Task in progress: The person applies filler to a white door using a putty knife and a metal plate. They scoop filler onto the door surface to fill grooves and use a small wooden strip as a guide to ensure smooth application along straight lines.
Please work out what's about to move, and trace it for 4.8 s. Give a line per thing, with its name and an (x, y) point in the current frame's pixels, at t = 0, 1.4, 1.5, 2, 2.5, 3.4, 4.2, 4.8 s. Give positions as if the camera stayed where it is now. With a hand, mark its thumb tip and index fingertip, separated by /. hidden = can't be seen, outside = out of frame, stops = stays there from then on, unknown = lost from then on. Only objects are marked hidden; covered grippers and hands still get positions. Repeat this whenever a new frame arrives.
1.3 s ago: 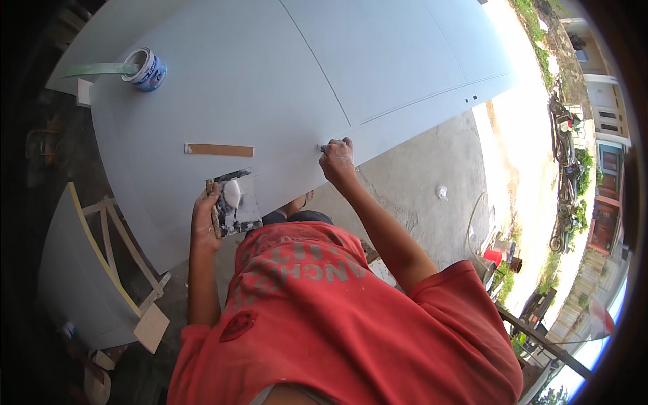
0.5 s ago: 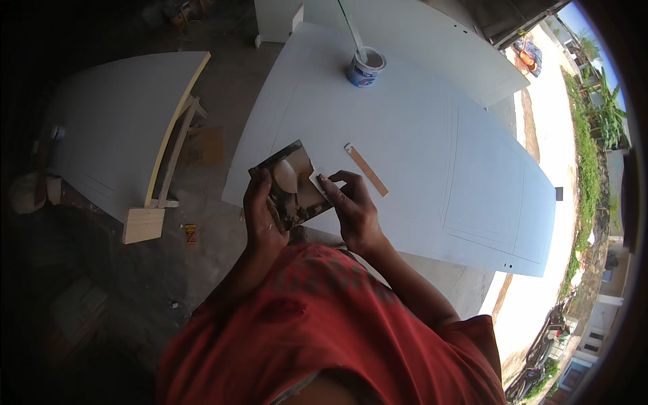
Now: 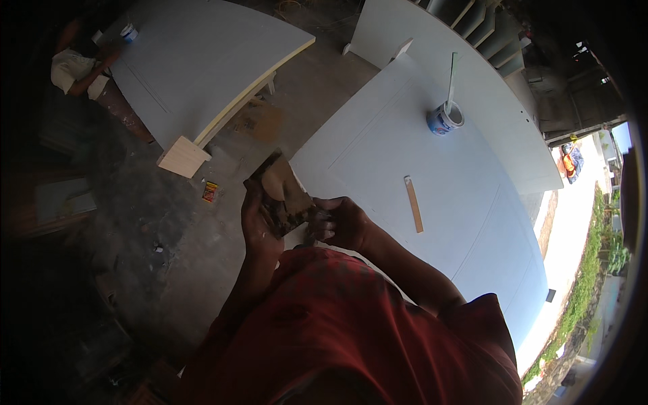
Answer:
metal plate with filler: (280, 194) (266, 224) (265, 227) (264, 223) (271, 230) (358, 308) (379, 302) (391, 294)
small wooden strip: (413, 204) (346, 173) (342, 173) (347, 179) (357, 182) (416, 238) (447, 272) (465, 289)
left hand: (255, 186)/(267, 169) (242, 225)/(252, 213) (241, 229)/(250, 217) (240, 226)/(250, 214) (248, 232)/(258, 218) (344, 315)/(347, 300) (363, 308)/(365, 293) (378, 297)/(381, 283)
right hand: (321, 199)/(320, 205) (356, 184)/(345, 167) (352, 184)/(343, 167) (355, 186)/(342, 171) (364, 186)/(350, 177) (411, 233)/(398, 224) (444, 269)/(432, 261) (465, 288)/(455, 284)

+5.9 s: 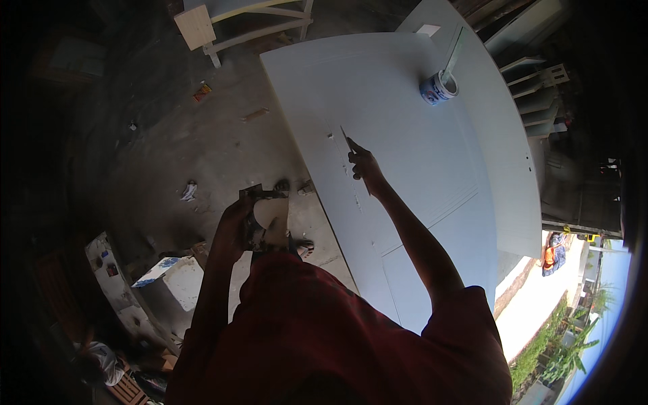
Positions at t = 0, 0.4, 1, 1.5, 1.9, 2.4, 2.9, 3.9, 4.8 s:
metal plate with filler: (267, 221) (246, 192) (248, 159) (256, 164) (284, 204) (312, 269) (321, 271) (350, 275) (320, 266)
small wooden strip: (352, 149) (316, 78) (315, 80) (325, 104) (343, 153) (368, 216) (378, 256) (385, 303) (357, 301)
left hand: (246, 196)/(263, 195) (219, 174)/(235, 172) (223, 144)/(239, 141) (231, 146)/(248, 145) (257, 187)/(272, 181) (288, 256)/(301, 246) (299, 258)/(311, 247) (332, 269)/(345, 255) (299, 266)/(306, 251)
right hand: (350, 158)/(349, 139) (314, 83)/(312, 75) (315, 87)/(307, 77) (334, 118)/(331, 117) (351, 163)/(341, 150) (371, 223)/(363, 211) (384, 264)/(376, 248) (389, 309)/(384, 296) (368, 306)/(355, 297)

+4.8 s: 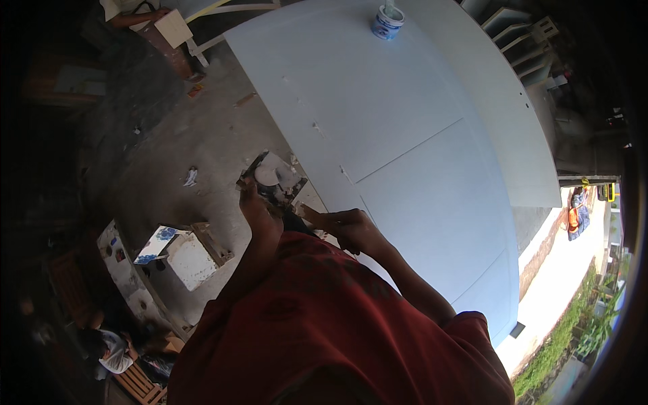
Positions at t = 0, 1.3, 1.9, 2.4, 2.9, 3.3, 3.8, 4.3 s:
metal plate with filler: (273, 180) (306, 215) (278, 208) (244, 167) (226, 150) (214, 142) (213, 138) (224, 93)
small putty knife: hidden (362, 212) (345, 173) (316, 121) (290, 82) (274, 57) (268, 47) (221, 74)
small wooden strip: (317, 218) (400, 216) stops
left hand: (249, 177)/(259, 167) (289, 187)/(309, 195) (260, 186)/(282, 191) (225, 153)/(247, 151) (207, 140)/(222, 138) (198, 134)/(213, 132) (195, 130)/(211, 128) (209, 84)/(226, 85)
right hand: (334, 228)/(322, 221) (367, 215)/(363, 221) (349, 180)/(351, 187) (323, 122)/(327, 128) (293, 77)/(297, 86) (278, 49)/(278, 57) (268, 42)/(268, 48) (239, 83)/(222, 65)

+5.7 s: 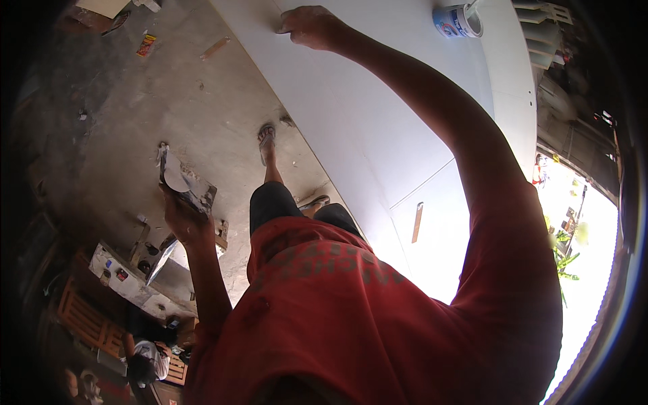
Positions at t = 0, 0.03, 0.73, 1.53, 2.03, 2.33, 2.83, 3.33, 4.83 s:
metal plate with filler: (185, 181) (188, 178) (285, 234) (372, 285) (373, 278) (357, 280) (342, 270) (302, 240) (280, 234)
small putty knife: (282, 28) (295, 37) (379, 210) (403, 275) hidden hidden hidden hidden hidden
small wooden strip: (417, 223) (417, 223) (417, 223) (417, 223) (417, 223) (418, 231) (417, 215) (364, 116) (338, 72)
left hand: (191, 185)/(177, 167) (187, 185)/(180, 168) (263, 238)/(274, 218) (365, 287)/(374, 271) (358, 282)/(371, 265) (343, 294)/(350, 269) (327, 277)/(335, 255) (276, 247)/(287, 226) (253, 243)/(260, 220)
right hand: (305, 35)/(298, 31) (311, 44)/(300, 40) (388, 222)/(378, 211) (404, 277)/(397, 278) (370, 274)/(363, 264) (402, 222)/(411, 210) (410, 216)/(416, 206) (363, 120)/(356, 110) (341, 88)/(334, 58)

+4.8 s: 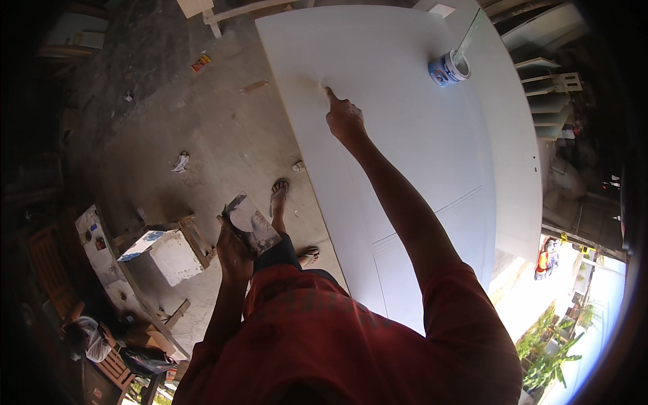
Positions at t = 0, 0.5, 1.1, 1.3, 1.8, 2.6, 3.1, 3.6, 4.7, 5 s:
metal plate with filler: (250, 225) (290, 282) (305, 293) (314, 293) (329, 292) (316, 286) (316, 285) (305, 285) (321, 308) (312, 302)
small putty knife: hidden hidden hidden hidden hidden hidden hidden hidden (374, 264) (367, 238)
small wooden strip: (330, 96) (358, 188) (372, 255) (377, 270) (368, 318) (386, 288) (391, 286) (362, 290) stops
left hand: (221, 222)/(236, 205) (264, 284)/(276, 268) (281, 293)/(295, 278) (291, 291)/(304, 276) (309, 287)/(322, 272) (293, 290)/(303, 272) (294, 285)/(306, 267) (286, 286)/(296, 266) (304, 293)/(326, 291) (294, 287)/(317, 283)
right hand: (334, 113)/(330, 88) (361, 201)/(358, 172) (375, 268)/(374, 243) (379, 283)/(379, 260) (377, 320)/(372, 310) (387, 293)/(386, 281) (388, 285)/(386, 277) (356, 295)/(351, 284) (377, 262)/(372, 264) (365, 235)/(363, 242)

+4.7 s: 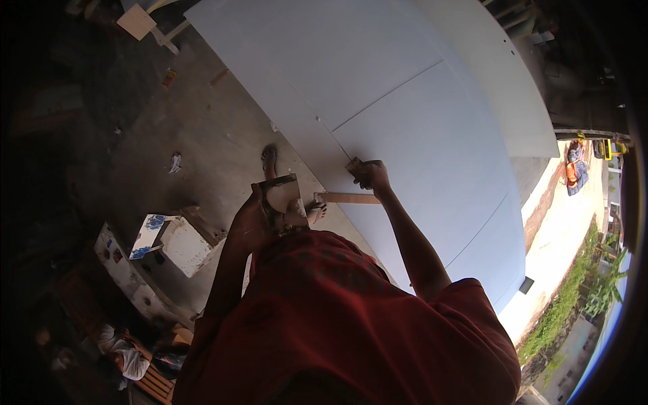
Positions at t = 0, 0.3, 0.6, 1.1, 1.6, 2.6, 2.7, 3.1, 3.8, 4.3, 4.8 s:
metal plate with filler: (282, 205) (271, 200) (269, 194) (264, 185) (261, 176) (246, 178) (246, 178) (238, 176) (241, 176) (248, 179) (236, 177)
small putty knife: (355, 167) (337, 143) (334, 142) (318, 113) (274, 147) (334, 119) (333, 119) (332, 119) (339, 122) (333, 132) (330, 116)
left hand: (254, 185)/(285, 185) (243, 182)/(272, 178) unknown
right hand: (357, 163)/(354, 169) (333, 139)/(337, 149) (335, 135)/(337, 151) (311, 108)/(319, 118) (290, 152)/(276, 143) (336, 115)/(337, 117) (334, 115)/(335, 117) (332, 116)/(332, 117) (341, 118)/(337, 119) (338, 129)/(334, 131) (336, 110)/(328, 112)

